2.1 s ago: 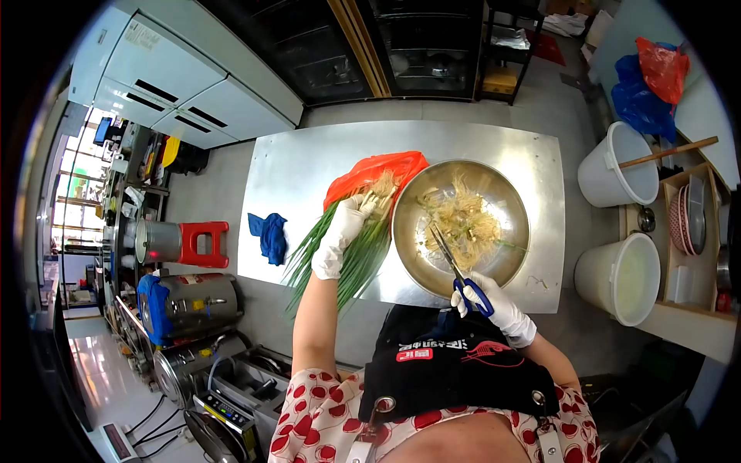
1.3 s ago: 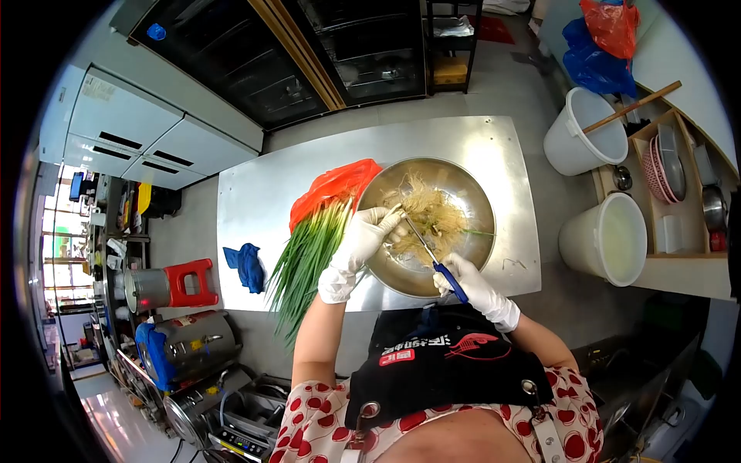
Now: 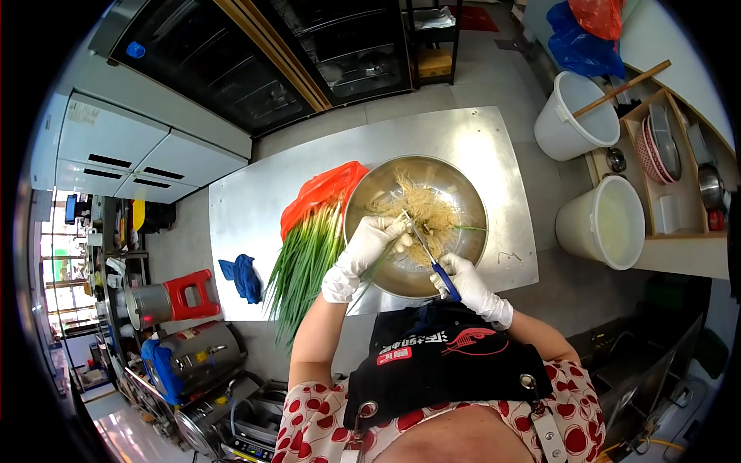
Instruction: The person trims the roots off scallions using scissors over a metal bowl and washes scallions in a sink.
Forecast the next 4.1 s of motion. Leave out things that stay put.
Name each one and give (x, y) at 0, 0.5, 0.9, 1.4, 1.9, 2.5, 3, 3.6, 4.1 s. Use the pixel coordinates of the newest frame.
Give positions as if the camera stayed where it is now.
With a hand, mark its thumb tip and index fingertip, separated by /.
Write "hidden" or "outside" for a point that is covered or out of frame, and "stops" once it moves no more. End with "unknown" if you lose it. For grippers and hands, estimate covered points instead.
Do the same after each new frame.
blue-handled scissors: (433, 262) (444, 251) (442, 242) (427, 250) (417, 262) (431, 267) stops
bunch of scallions: (375, 259) (376, 264) (295, 276) (310, 256) (304, 274) (343, 260) (354, 262) (360, 262) (362, 259)
left hand: (406, 224)/(410, 235) (407, 227)/(413, 237) (304, 229)/(306, 231) (328, 216)/(315, 217) (315, 236)/(314, 230) (371, 219)/(373, 223) (382, 226)/(385, 233) (399, 231)/(394, 234) (401, 231)/(396, 232)
right hand: (428, 276)/(436, 272) (440, 258)/(442, 267) (449, 244)/(440, 264) (437, 251)/(427, 272) (420, 272)/(422, 278) (424, 282)/(435, 275) (422, 278)/(431, 272) (425, 271)/(434, 264) (424, 276)/(435, 272)

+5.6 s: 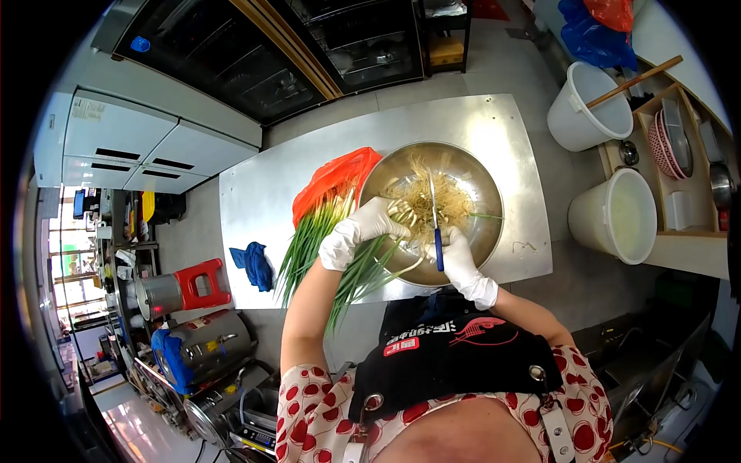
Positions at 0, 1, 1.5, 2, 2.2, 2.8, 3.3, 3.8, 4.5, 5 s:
blue-handled scissors: (437, 227) (458, 212) (448, 256) (448, 254) (449, 254) (462, 242) (500, 196) (503, 202) (424, 276) (461, 241)
bunch of scallions: (369, 250) (370, 253) (372, 256) (371, 259) (371, 259) (367, 260) (283, 296) (335, 239) (333, 256) (346, 257)
left hand: (409, 234)/(409, 218) (404, 227)/(406, 221) (407, 231)/(406, 228) (409, 230)/(407, 229) (408, 230)/(407, 228) (402, 234)/(400, 228) (278, 269)/(280, 266) (356, 199)/(344, 198) (366, 218)/(363, 222) (383, 227)/(380, 227)
right hand: (424, 244)/(436, 238) (450, 224)/(456, 225) (443, 268)/(455, 269) (443, 267)/(455, 265) (443, 266)/(456, 264) (458, 251)/(463, 261) (494, 210)/(511, 207) (501, 217)/(516, 215) (422, 292)/(432, 284) (455, 254)/(460, 255)

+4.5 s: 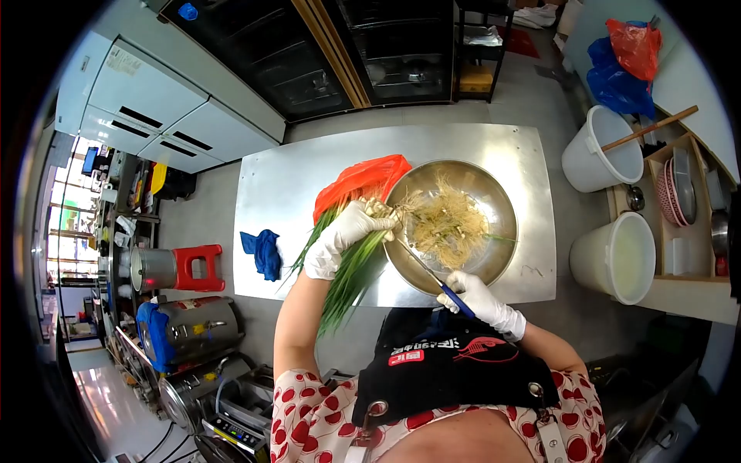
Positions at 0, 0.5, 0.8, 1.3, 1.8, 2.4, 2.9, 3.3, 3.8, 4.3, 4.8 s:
blue-handled scissors: (441, 284) (478, 256) (460, 280) (456, 273) (456, 276) (472, 254) (464, 253) (465, 253) (441, 271) (423, 269) (434, 267)
bunch of scallions: (358, 251) (370, 255) (375, 255) (378, 260) (380, 257) (303, 262) (352, 249) (333, 252) (335, 254) (340, 263) (343, 257)
left hand: (396, 220)/(392, 223) (411, 231)/(406, 231) (416, 232)/(413, 231) (423, 246)/(420, 245) (423, 243)/(419, 245) (325, 231)/(325, 227) (378, 207)/(368, 215) (342, 219)/(340, 215) (348, 227)/(348, 214) (362, 246)/(368, 233) (360, 231)/(364, 220)
right hand: (437, 299)/(447, 293) (473, 267)/(476, 269) (455, 292)/(462, 290) (455, 282)/(457, 286) (453, 284)/(456, 288) (479, 257)/(471, 276) (471, 255)/(463, 273) (468, 260)/(463, 275) (439, 282)/(447, 284) (418, 287)/(429, 279) (430, 276)/(434, 280)

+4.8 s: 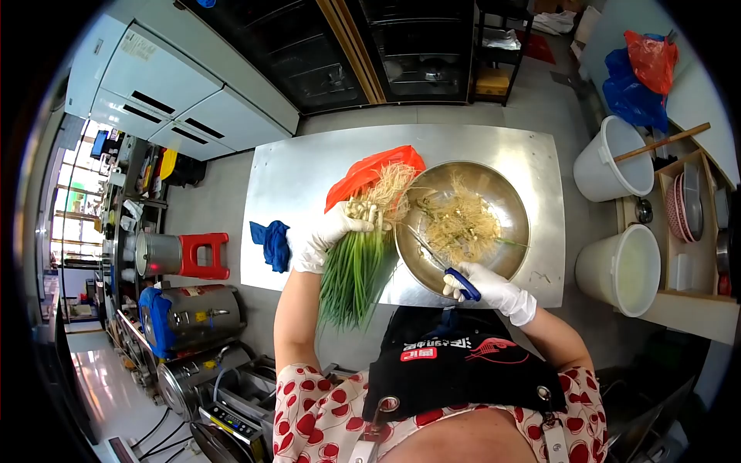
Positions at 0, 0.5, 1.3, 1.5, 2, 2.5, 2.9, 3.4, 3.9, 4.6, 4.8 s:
blue-handled scissors: (447, 267) (418, 239) (458, 258) (460, 255) (463, 248) (477, 263) (469, 257) (472, 262) (475, 268) (484, 262) (526, 250)
bunch of scallions: (357, 252) (344, 255) (379, 250) (381, 250) (382, 250) (390, 255) (395, 259) (398, 258) (406, 262) (411, 264) (402, 267)
left hand: (375, 228)/(380, 216) (352, 229)/(355, 214) (407, 227)/(408, 220) (409, 224)/(410, 215) (406, 221)/(409, 215) (423, 234)/(424, 226) (429, 243)/(430, 236) (435, 246)/(435, 239) (446, 254)/(447, 244) (448, 258)/(453, 249) (434, 259)/(437, 252)
right hand: (443, 277)/(446, 281) (416, 236)/(419, 258) (454, 272)/(459, 269) (455, 270)/(461, 266) (457, 263)/(467, 259) (473, 282)/(483, 272) (465, 276)/(475, 266) (466, 279)/(476, 272) (468, 284)/(482, 272) (475, 274)/(486, 275) (516, 258)/(530, 257)

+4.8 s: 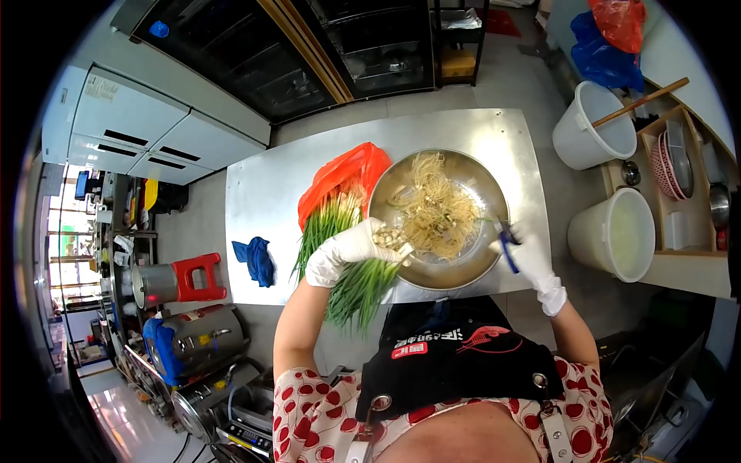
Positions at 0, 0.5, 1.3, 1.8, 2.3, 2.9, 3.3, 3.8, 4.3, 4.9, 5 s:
blue-handled scissors: (501, 235) (513, 235) (512, 244) (512, 244) (518, 237) (537, 262) (460, 274) (459, 264) (462, 264) (484, 261) (520, 243)
bunch of scallions: (370, 271) (339, 266) (352, 263) (356, 264) (367, 258) (369, 257) (375, 262) (376, 264) (377, 264) (374, 264) (369, 264)
left hand: (401, 259)/(405, 251) (355, 258)/(373, 231) (379, 247)/(390, 231) (385, 249)/(391, 241) (397, 239)/(402, 232) (400, 241)/(405, 227) (403, 249)/(410, 236) (405, 251)/(410, 241) (407, 252)/(413, 241) (405, 251)/(410, 238) (399, 251)/(405, 239)
right hand: (491, 244)/(507, 242) (516, 247)/(528, 241) (401, 235)/(398, 232) (433, 206)/(433, 193) (511, 252)/(520, 247) (536, 273)/(531, 271) (457, 287)/(462, 287) (455, 278)/(461, 278) (455, 277)/(464, 275) (476, 276)/(488, 275) (509, 256)/(519, 259)

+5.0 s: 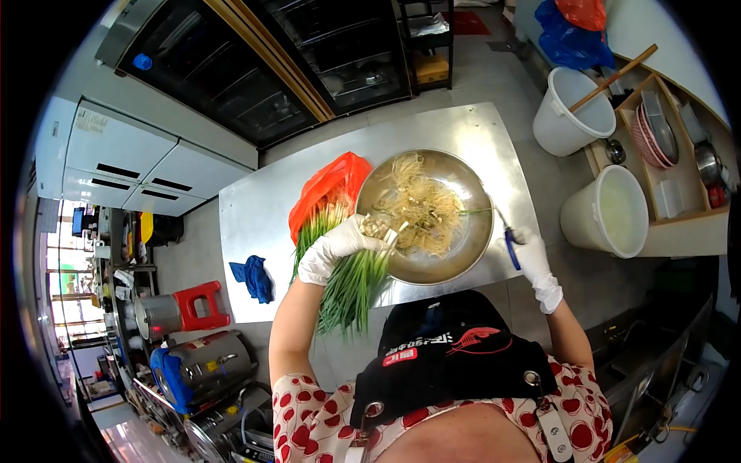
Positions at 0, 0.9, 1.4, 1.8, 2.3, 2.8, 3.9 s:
bunch of scallions: (360, 263) (331, 268) (334, 266) (317, 267) (365, 245) (507, 221) (481, 269)
left hand: (387, 247)/(392, 236) (353, 248)/(358, 235) (348, 246)/(359, 229) (327, 239)/(338, 218) (383, 194)/(387, 168) (449, 192)/(449, 157) (431, 224)/(429, 212)
right hand: (497, 241)/(509, 243) (354, 268)/(354, 213) (354, 253)/(351, 235) (326, 294)/(327, 238) (339, 273)/(348, 242) (494, 250)/(486, 224) (472, 282)/(473, 281)

